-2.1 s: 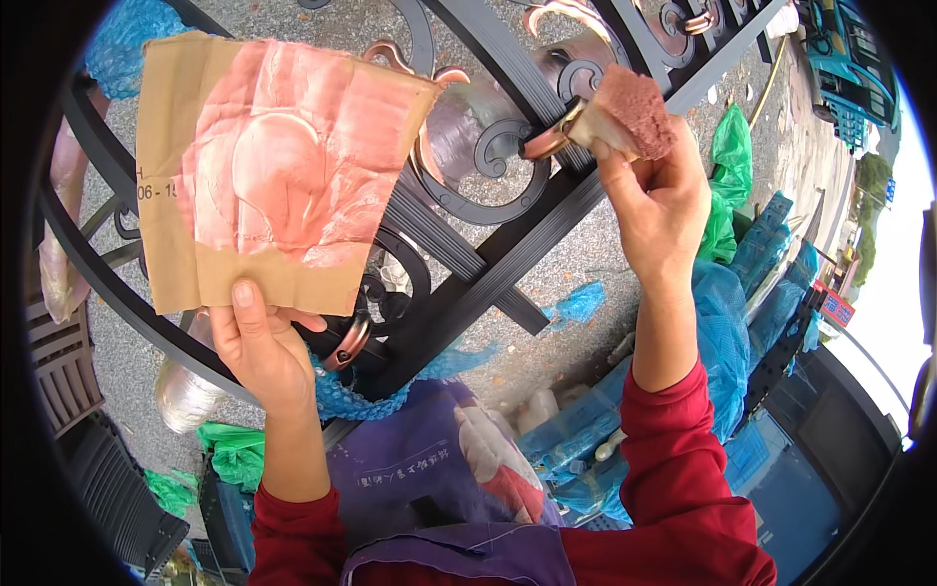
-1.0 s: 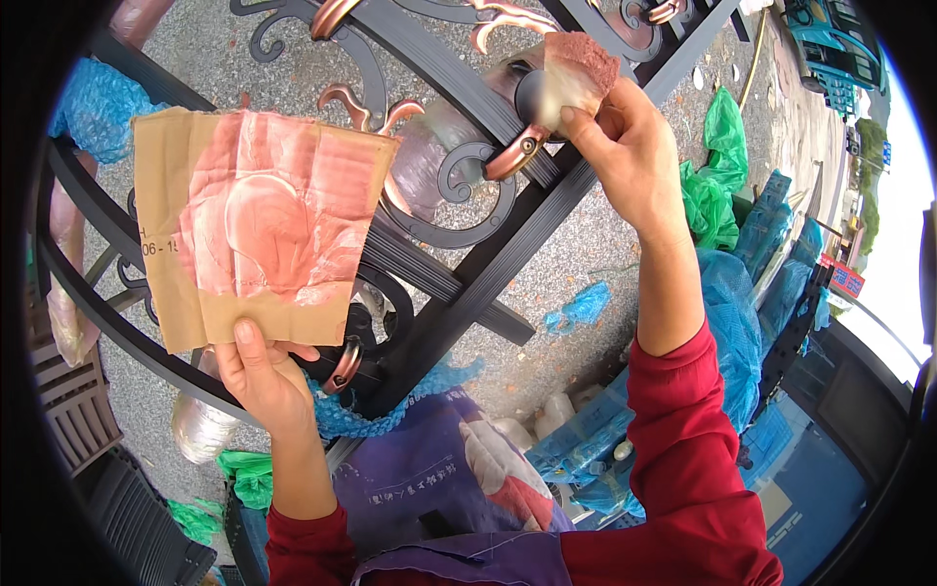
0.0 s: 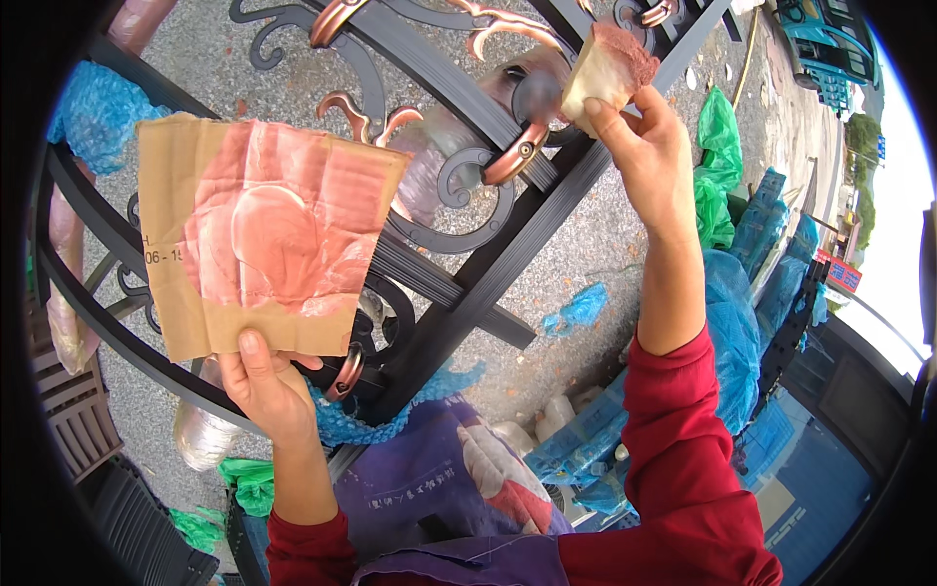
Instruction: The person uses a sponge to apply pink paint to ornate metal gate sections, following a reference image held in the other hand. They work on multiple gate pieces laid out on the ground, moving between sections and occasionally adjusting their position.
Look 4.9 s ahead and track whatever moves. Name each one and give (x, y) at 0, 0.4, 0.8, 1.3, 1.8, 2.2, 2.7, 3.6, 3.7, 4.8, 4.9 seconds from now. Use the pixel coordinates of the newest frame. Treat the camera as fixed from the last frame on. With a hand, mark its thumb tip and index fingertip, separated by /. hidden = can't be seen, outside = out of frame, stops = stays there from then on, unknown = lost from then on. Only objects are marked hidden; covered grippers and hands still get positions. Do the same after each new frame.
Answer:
cardboard palette with pink paint: (262, 239) (258, 238) (258, 233) (263, 229) (271, 223) (275, 224) (276, 222) (371, 225) (364, 224) (256, 229) (255, 228)
paint-stained yellow sponge: (606, 73) (568, 123) (583, 93) (577, 171) (513, 208) (527, 209) (623, 160) (502, 285) (473, 310) (539, 218) (590, 182)
left hand: (242, 338)/(247, 305) (240, 338)/(244, 304) (239, 338)/(241, 305) (242, 339)/(246, 303) (247, 336)/(254, 304) (249, 335)/(256, 301) (249, 334)/(259, 303) (350, 327)/(358, 307) (337, 326)/(345, 306) (240, 335)/(242, 304) (238, 334)/(240, 304)
right hand: (591, 110)/(599, 107) (567, 156)/(574, 130) (575, 137)/(587, 123) (549, 200)/(569, 174) (536, 214)/(533, 186) (544, 209)/(538, 182) (600, 178)/(617, 150) (491, 288)/(499, 250) (469, 309)/(465, 277) (561, 207)/(548, 188) (586, 188)/(597, 158)

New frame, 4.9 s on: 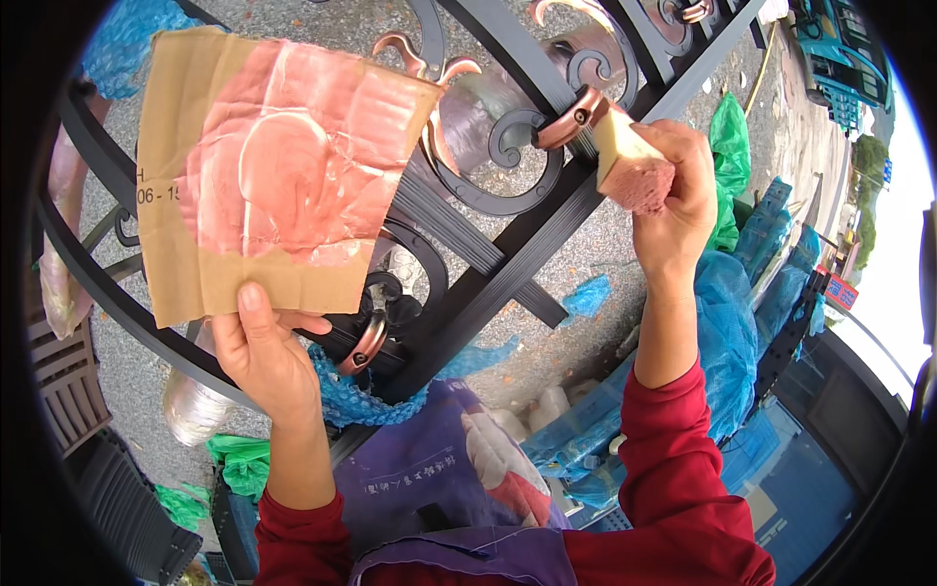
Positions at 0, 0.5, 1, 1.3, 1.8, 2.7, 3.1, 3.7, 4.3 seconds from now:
cardboard palette with pink paint: (274, 176) (272, 177) (259, 183) (251, 185) (243, 183) stops
paint-stained yellow sponge: (630, 158) (625, 125) (656, 131) (661, 108) (687, 93) (630, 69) (665, 73) (650, 71) (680, 80)
left hand: (243, 291)/(248, 259) (238, 290)/(245, 261) (234, 288)/(237, 255) (229, 285)/(236, 259) stops
right hand: (624, 164)/(639, 135) (620, 163)/(636, 133) (627, 153)/(643, 129) (636, 143)/(645, 124) (662, 114)/(669, 100) (627, 107)/(636, 88) (642, 105)/(649, 90) (632, 105)/(641, 98) (649, 103)/(657, 91)

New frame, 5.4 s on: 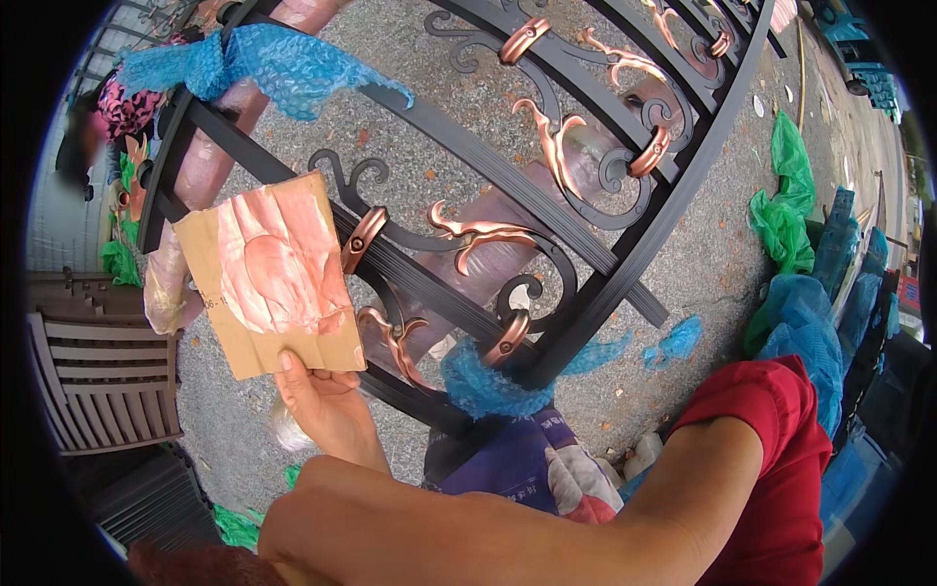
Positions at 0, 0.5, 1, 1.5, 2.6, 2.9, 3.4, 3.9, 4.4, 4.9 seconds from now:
cardboard palette with pink paint: (274, 275) (272, 314) (303, 309) (277, 333) (228, 422) (203, 425) (188, 448) (262, 475) (372, 546) (283, 495)
paint-stained yellow sponge: (198, 565) (393, 305) (356, 353) (414, 385) (436, 476) (428, 505) (405, 566) (728, 459) (799, 377) (802, 365)
left hand: (277, 359)/(286, 331) (273, 383)/(287, 368) (305, 379)/(319, 365) (276, 388)/(289, 376) (242, 471)/(254, 456) (221, 477)/(236, 466) (212, 503)/(222, 480) (297, 541)/(307, 512) outside/(406, 563) (327, 559)/(334, 522)
right hand: outside (375, 355)/(380, 310) (365, 366)/(345, 336) (405, 410)/(399, 378) (429, 507)/(429, 453) (423, 535)/(447, 506) (430, 580)/(436, 564) (718, 482)/(738, 460) (788, 400)/(800, 382) (793, 389)/(805, 369)

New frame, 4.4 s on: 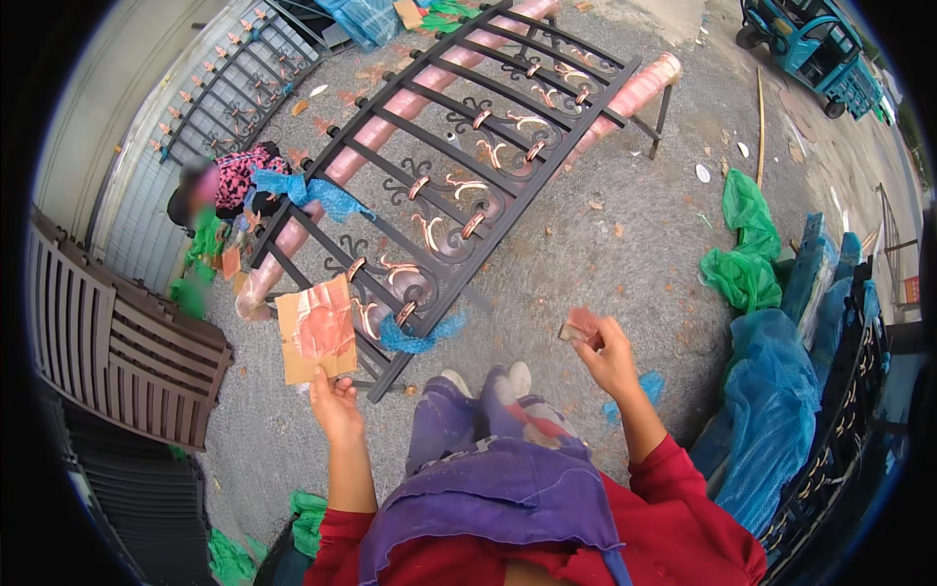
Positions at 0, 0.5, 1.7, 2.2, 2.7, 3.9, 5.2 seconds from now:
cardboard palette with pink paint: (316, 331) (299, 314) (327, 312) (349, 323) (353, 324) (386, 354) (386, 367)
paint-stained yellow sponge: (580, 327) (558, 308) (521, 163) (511, 163) (502, 171) (480, 180) (472, 177)
left hand: (315, 368)/(324, 366) (298, 347)/(308, 344) (337, 340)/(345, 341) (362, 349)/(372, 347) (368, 349)/(378, 347) (402, 376)/(409, 372) (404, 387)/(409, 383)
right hand: (576, 345)/(587, 331) (558, 327)/(566, 312) (522, 175)/(520, 165) (511, 171)/(508, 164) (503, 179)/(500, 172) (486, 174)/(475, 181) (479, 174)/(471, 176)

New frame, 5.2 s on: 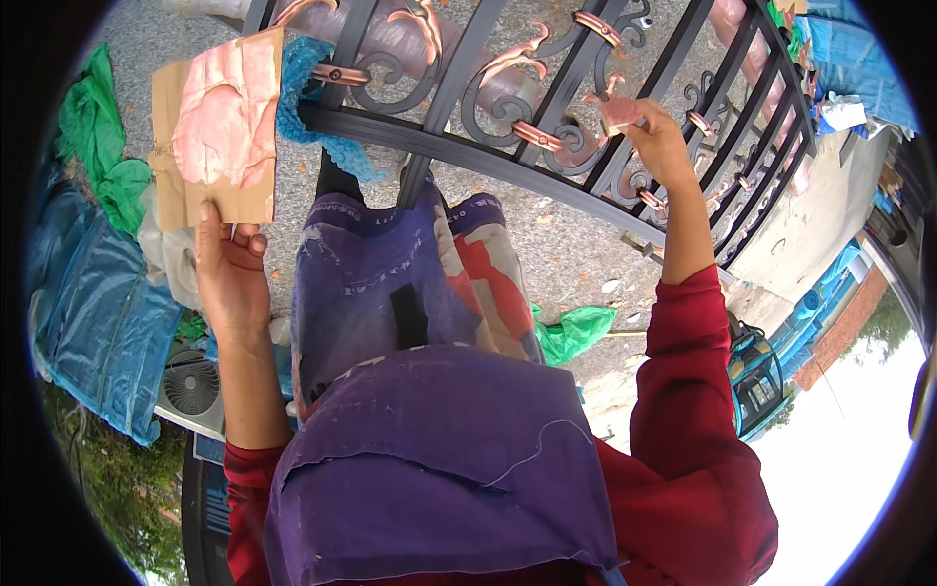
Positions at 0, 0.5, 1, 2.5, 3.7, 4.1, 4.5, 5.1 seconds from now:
cardboard palette with pink paint: (215, 135) (219, 125) (229, 111) (231, 108) (249, 99) (232, 104) (235, 97) (238, 96)
paint-stained yellow sponge: (619, 114) (619, 145) (613, 148) (612, 148) (645, 97) (645, 86) (651, 82) (641, 56)
left hand: (203, 209)/(218, 194) (204, 202)/(221, 187) (208, 192)/(225, 179) (209, 186)/(227, 170) (218, 178)/(237, 165) (208, 184)/(226, 167) (209, 178)/(228, 161) (211, 175)/(229, 158)
right hand: (625, 128)/(621, 111) (612, 154)/(615, 141) (601, 161)/(605, 149) (601, 155)/(609, 146) (633, 106)/(643, 98) (633, 95)/(644, 85) (636, 90)/(647, 83) (629, 61)/(642, 51)

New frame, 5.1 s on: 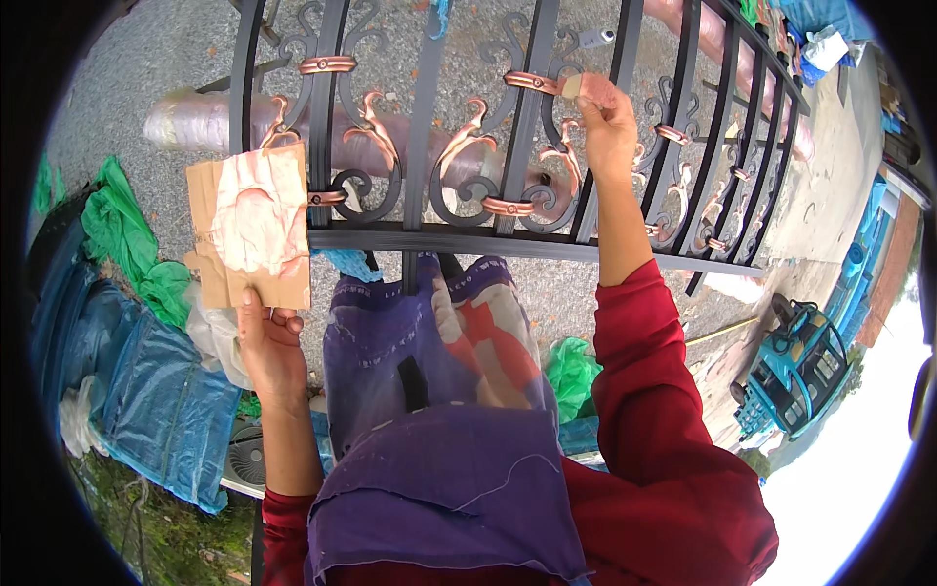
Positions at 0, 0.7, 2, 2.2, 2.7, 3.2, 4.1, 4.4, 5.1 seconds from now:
cardboard palette with pink paint: (250, 229) (255, 223) (202, 199) (199, 199) (184, 215) (177, 219) (169, 222) (166, 219) (169, 208)
paint-stained yellow sponge: (589, 89) (574, 87) (509, 127) (455, 130) (380, 159) (384, 164) (296, 157) (350, 77) (310, 67)
left hand: (244, 294)/(256, 277) (244, 287)/(258, 275) (191, 258)/(207, 246) (187, 259)/(203, 249) (175, 269)/(189, 260) (171, 270)/(184, 261) (164, 273)/(177, 262) (161, 269)/(174, 257) (159, 259)/(173, 251)
right hand: (578, 100)/(588, 84) (570, 100)/(583, 89) (502, 146)/(505, 124) (463, 144)/(453, 116) (402, 162)/(386, 138) (400, 169)/(388, 145) (319, 156)/(306, 137) (345, 99)/(355, 81) (332, 75)/(332, 55)

